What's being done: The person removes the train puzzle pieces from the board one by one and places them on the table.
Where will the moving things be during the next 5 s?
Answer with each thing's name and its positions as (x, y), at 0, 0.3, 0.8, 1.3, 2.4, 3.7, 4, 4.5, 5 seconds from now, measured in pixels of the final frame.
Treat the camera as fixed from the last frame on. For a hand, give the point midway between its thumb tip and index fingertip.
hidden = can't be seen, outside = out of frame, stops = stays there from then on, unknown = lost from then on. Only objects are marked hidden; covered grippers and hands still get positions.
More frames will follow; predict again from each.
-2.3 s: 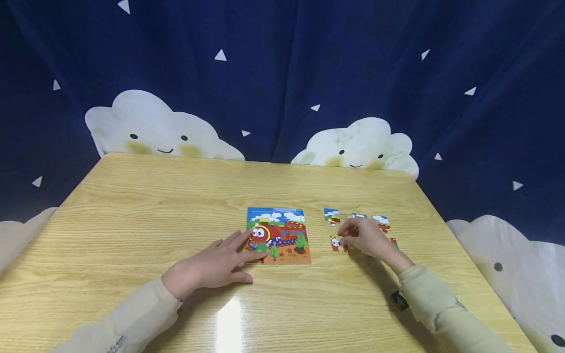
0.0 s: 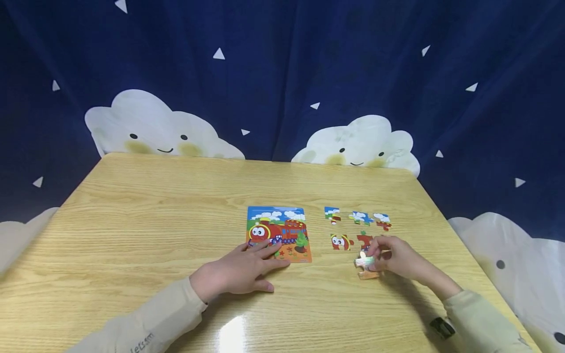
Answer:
corner puzzle piece with tree and orange ground: (368, 265) (397, 270) (407, 273) stops
edge puzzle piece with train wheels and small tree: (277, 248) (277, 248) (277, 248) (277, 248) (280, 251) (299, 245) (333, 253) (376, 274) (378, 275)
right hand: (370, 262) (398, 269) (409, 270) (406, 268) (297, 242) (306, 240) (338, 249) (377, 267) (380, 269)

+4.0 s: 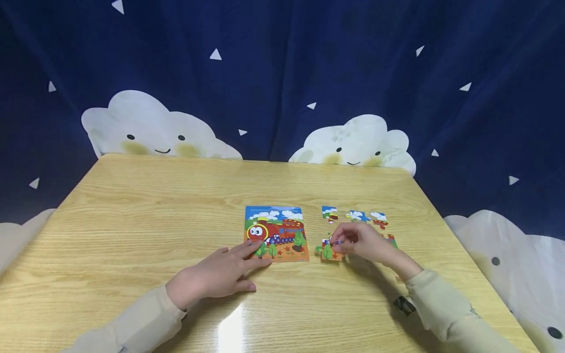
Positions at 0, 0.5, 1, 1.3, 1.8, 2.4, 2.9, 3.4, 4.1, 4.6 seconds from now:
edge puzzle piece with train wheels and small tree: (330, 251) (373, 271) stops
corner puzzle piece with train front and green bush: (257, 249) (257, 249) (257, 249) (257, 249) (257, 249) (256, 248) (256, 247) (255, 248) (335, 260) (344, 268)
right hand: (336, 248) (375, 265) (377, 267) (368, 259) (316, 247) (270, 239) (263, 233) (265, 238) (333, 251) (343, 259)

